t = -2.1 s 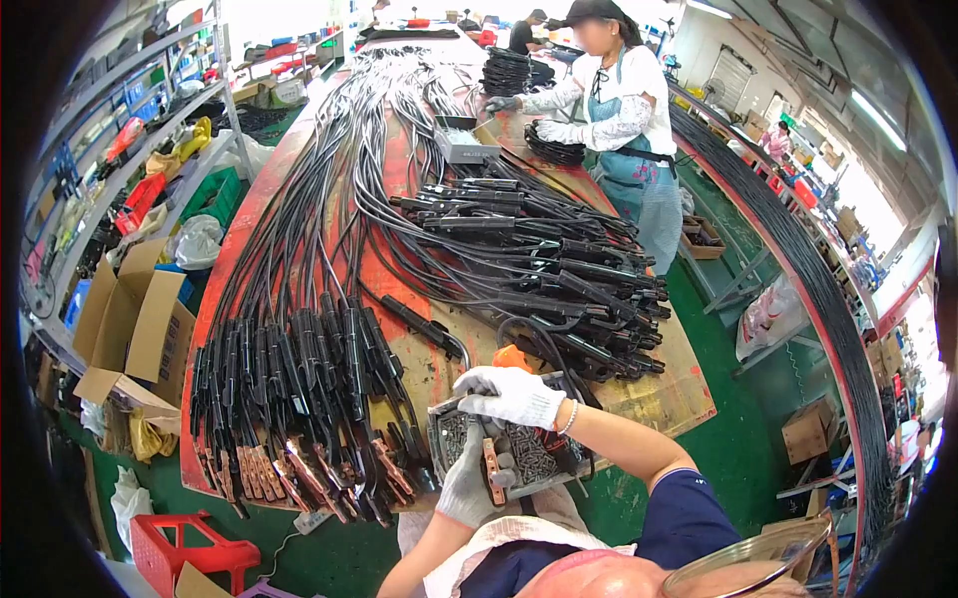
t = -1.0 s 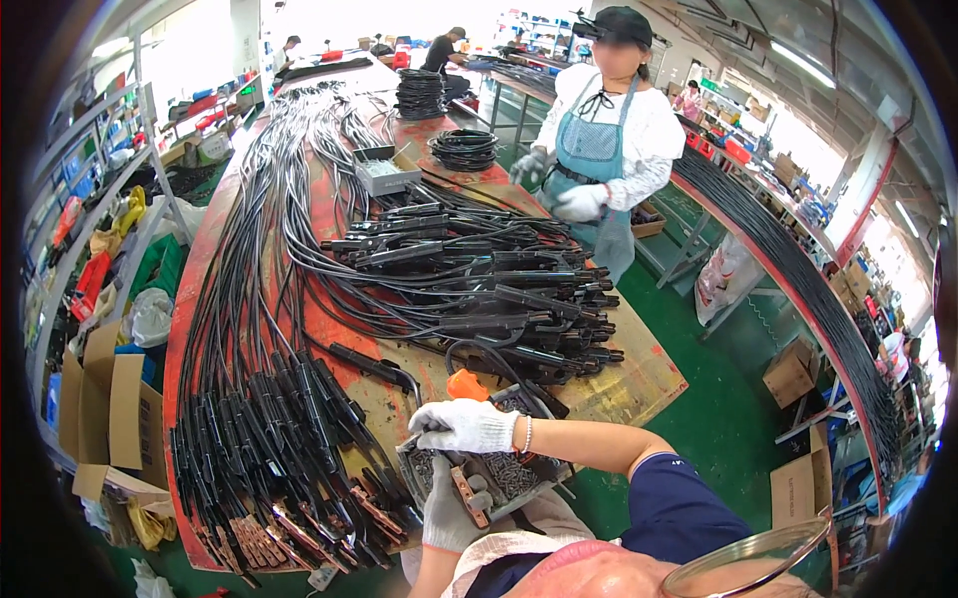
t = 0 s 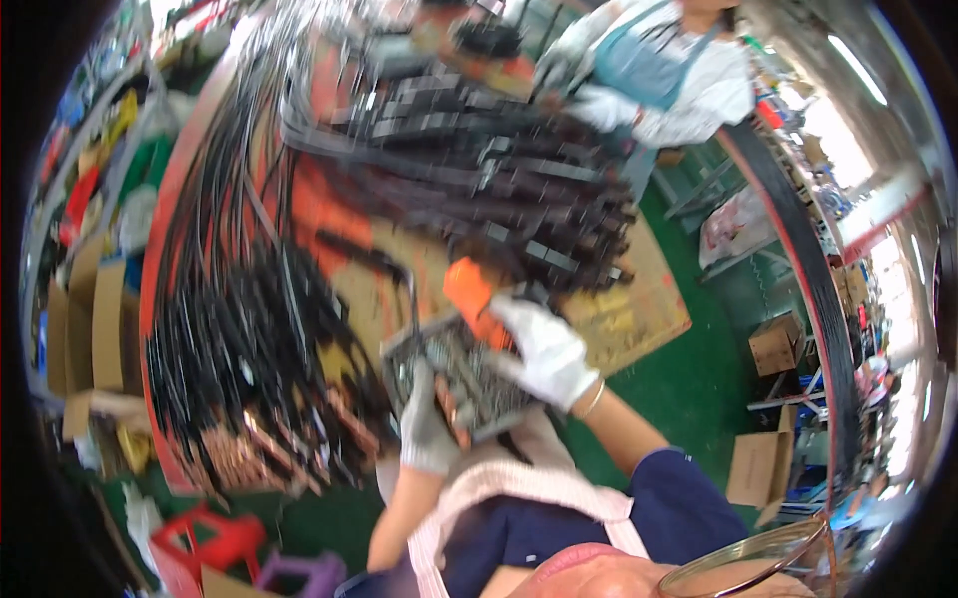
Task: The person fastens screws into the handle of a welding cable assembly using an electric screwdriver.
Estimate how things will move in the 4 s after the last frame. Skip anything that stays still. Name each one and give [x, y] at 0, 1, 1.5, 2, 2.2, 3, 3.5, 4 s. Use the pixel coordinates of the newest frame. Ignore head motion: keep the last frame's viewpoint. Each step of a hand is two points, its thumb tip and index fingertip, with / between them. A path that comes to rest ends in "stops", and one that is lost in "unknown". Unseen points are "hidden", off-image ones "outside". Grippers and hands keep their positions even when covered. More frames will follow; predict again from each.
orange electric screwdriver: [476, 306] [465, 319] [583, 306] [571, 355] [561, 357] [578, 385] [577, 380] [558, 379]
left hand: [422, 364]/[444, 374] [421, 365]/[449, 360] [422, 364]/[446, 359] [429, 365]/[453, 360] [433, 360]/[456, 359] [436, 360]/[464, 355] [435, 361]/[463, 357] [435, 363]/[460, 363]
right hand: [496, 359]/[500, 303] [493, 332]/[502, 266] [635, 255]/[603, 213] [608, 338]/[662, 260] [600, 338]/[654, 270] [586, 373]/[685, 297] [581, 361]/[679, 286] [574, 352]/[619, 293]

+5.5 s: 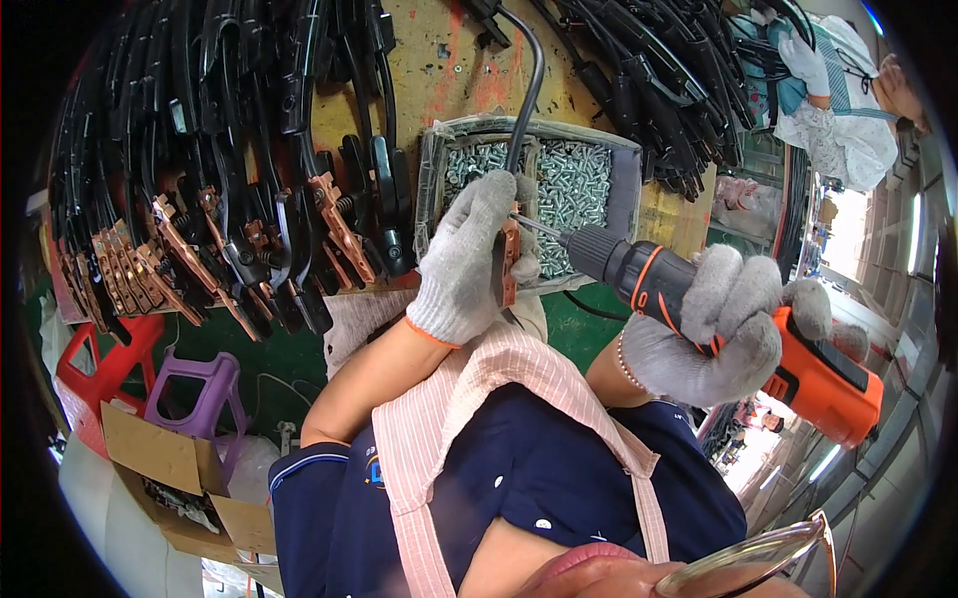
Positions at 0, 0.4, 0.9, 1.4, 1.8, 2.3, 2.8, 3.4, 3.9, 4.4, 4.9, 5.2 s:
orange electric screwdriver: [726, 320] [775, 370] [605, 156] [627, 163] [653, 174] stops
welding cable assembly with copper clamp and black handle: [509, 251] [515, 248] [530, 261] [565, 288] [545, 287] [542, 299] [533, 283] [519, 261] [522, 265] [295, 348] [326, 334] [409, 254]
left hand: [500, 182]/[516, 192] [496, 183]/[528, 189] [528, 292]/[504, 187] [572, 330]/[550, 255] [556, 343]/[555, 277] [575, 358]/[576, 301] [542, 320]/[570, 271] [539, 310]/[478, 151] [517, 305]/[477, 201] [356, 357]/[269, 288] [359, 363]/[321, 309] [434, 301]/[402, 220]
right hand: [753, 336]/[856, 342] [813, 403]/[880, 359] [580, 169]/[614, 96] [603, 164]/[644, 131] [562, 262]/[553, 218] [546, 305]/[534, 250] [548, 296]/[523, 240] [568, 203]/[519, 160] [546, 171]/[513, 125] [247, 256]/[250, 160] outside outside

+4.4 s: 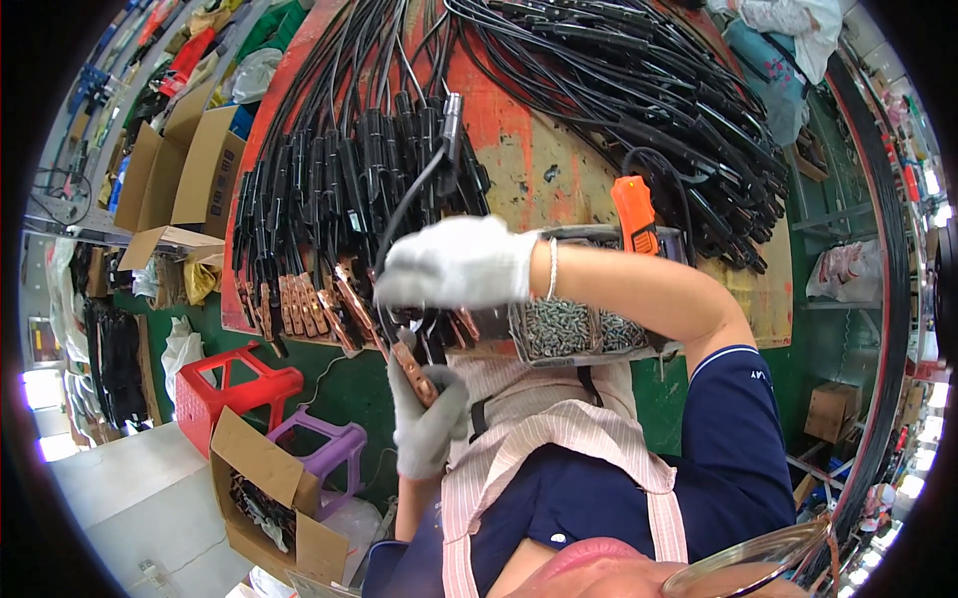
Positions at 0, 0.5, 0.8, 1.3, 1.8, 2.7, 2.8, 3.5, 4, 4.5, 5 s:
welding cable assembly with copper clamp and black handle: [415, 374] [440, 378] [492, 316] [521, 285] [554, 252] [538, 246] [536, 245] [490, 197] [408, 326] [485, 191] [483, 190]
left hand: [457, 393]/[405, 341] [457, 393]/[439, 357] [509, 349]/[485, 293] [496, 310]/[469, 253] [531, 279]/[483, 199] [497, 210]/[469, 152] [504, 207]/[485, 151] [496, 232]/[456, 179] [416, 386]/[450, 318] [516, 186]/[510, 195] [517, 204]/[505, 206]
right hand: [394, 302]/[399, 256] [458, 123]/[473, 117] [495, 125]/[495, 103] [528, 121]/[524, 133] [537, 88]/[527, 97] [536, 109]/[534, 113] [544, 113]/[542, 123] [514, 110]/[510, 100] [716, 277]/[731, 234] [676, 313]/[690, 286] [678, 316]/[692, 289]

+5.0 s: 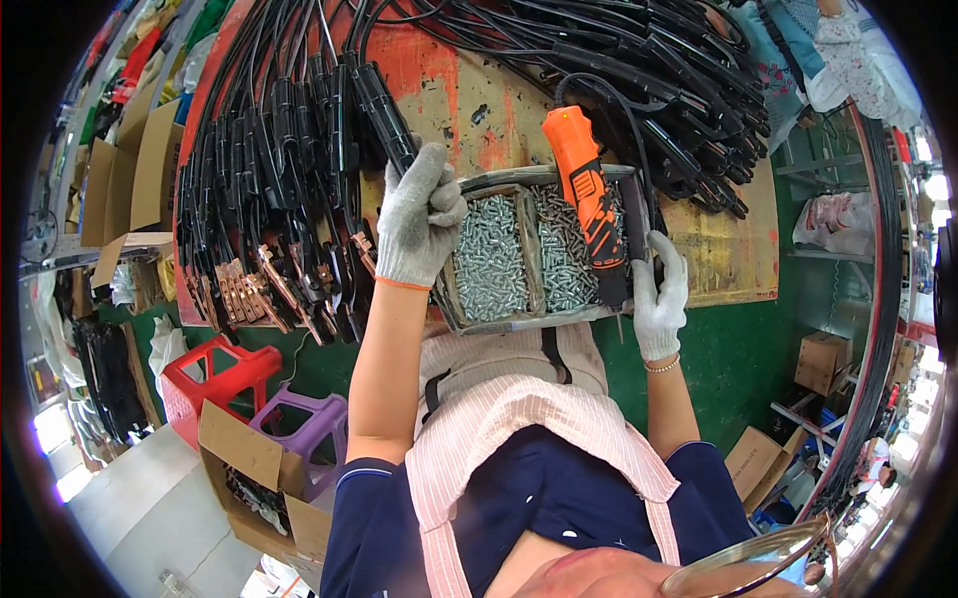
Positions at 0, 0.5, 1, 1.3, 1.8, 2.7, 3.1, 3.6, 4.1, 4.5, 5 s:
orange electric screwdriver: [587, 190] [587, 190] [584, 181] [589, 183] [745, 248] [670, 198] [667, 198] [686, 204] [675, 190] [674, 190] [685, 185]
welding cable assembly with copper clamp and black handle: [395, 141] [404, 141] [405, 147] [397, 139] [392, 182] stops
left hand: [435, 151]/[424, 155] [456, 150]/[450, 149] [457, 161]/[441, 155] [451, 162]/[437, 170] [366, 198]/[419, 167] [349, 208]/[415, 171] stops
right hand: [643, 266]/[658, 235] [639, 256]/[653, 228] [583, 238]/[614, 186] [585, 219]/[619, 162] [788, 265]/[799, 184] [650, 175]/[678, 129] [648, 176]/[675, 129] [696, 178]/[710, 136] [702, 159]/[700, 137] [701, 156]/[699, 137] [722, 152]/[717, 128]

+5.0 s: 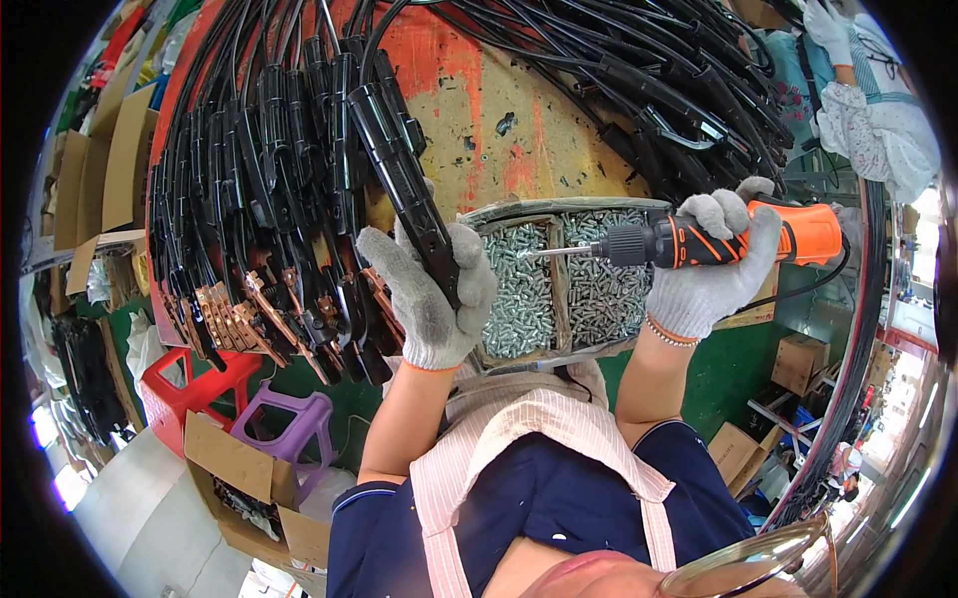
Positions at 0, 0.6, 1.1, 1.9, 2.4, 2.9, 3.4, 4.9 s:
orange electric screwdriver: [728, 239] [728, 246] [706, 241] [719, 251] [720, 239] [717, 239] [726, 245] [770, 279]
welding cable assembly with copper clamp and black handle: [412, 197] [405, 200] [391, 208] [398, 214] [424, 194] [459, 203] [458, 199] [444, 198]
left hand: [366, 237]/[433, 186] [356, 241]/[423, 189] [356, 231]/[412, 182] [355, 235]/[418, 185] [491, 244]/[463, 210] [521, 270]/[473, 212] [519, 271]/[474, 214] [497, 269]/[454, 215]
right hand: [774, 220]/[770, 190] [761, 228]/[758, 201] [692, 222]/[699, 197] [706, 232]/[676, 247] [752, 217]/[748, 195] [769, 218]/[757, 190] [781, 229]/[771, 197] [743, 274]/[766, 218]

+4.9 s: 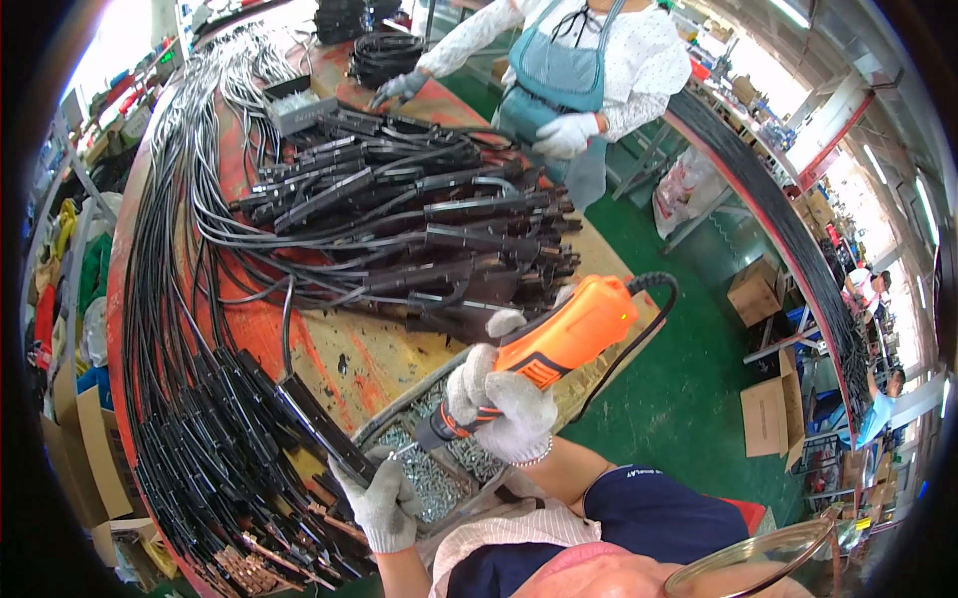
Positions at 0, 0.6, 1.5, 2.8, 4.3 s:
orange electric screwdriver: [531, 359] [526, 360] [555, 357] [453, 462] [416, 471]
welding cable assembly with copper clamp and black handle: [332, 438] [333, 432] [305, 456] [326, 444] [331, 442]
left hand: [392, 466]/[349, 444] [389, 458]/[361, 442] [365, 465]/[330, 449] [305, 481]/[341, 439] [309, 475]/[343, 433]
right hand: [497, 380]/[500, 321] [486, 380]/[490, 326] [519, 365]/[532, 307] [452, 480]/[468, 371] [403, 488]/[419, 421]

